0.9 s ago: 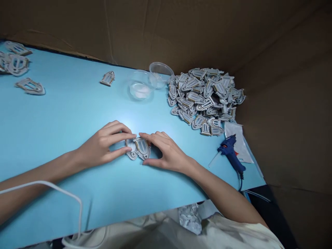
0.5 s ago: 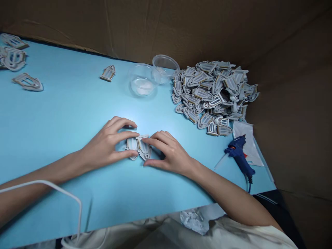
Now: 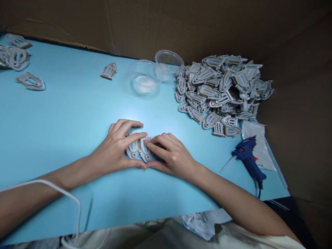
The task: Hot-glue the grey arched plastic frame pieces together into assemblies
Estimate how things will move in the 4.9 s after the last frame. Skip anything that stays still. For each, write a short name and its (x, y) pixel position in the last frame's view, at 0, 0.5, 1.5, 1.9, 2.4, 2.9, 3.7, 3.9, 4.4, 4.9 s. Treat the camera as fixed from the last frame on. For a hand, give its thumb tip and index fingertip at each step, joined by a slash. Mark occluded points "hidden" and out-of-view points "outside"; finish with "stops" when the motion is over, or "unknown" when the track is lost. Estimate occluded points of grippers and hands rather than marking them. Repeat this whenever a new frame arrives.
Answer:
left hand: (148, 167)/(147, 136) (147, 160)/(148, 137) (146, 160)/(147, 138) (146, 160)/(147, 138) (147, 158)/(145, 130) (145, 152)/(144, 132) (141, 147)/(143, 132) stops
right hand: (144, 168)/(143, 145) (149, 170)/(146, 151) (146, 140)/(146, 145) (149, 134)/(150, 140) (152, 130)/(156, 136) (164, 110)/(171, 120) (182, 26)/(179, 34) (173, 52)/(170, 58) (177, 46)/(177, 56) (177, 39)/(190, 51)

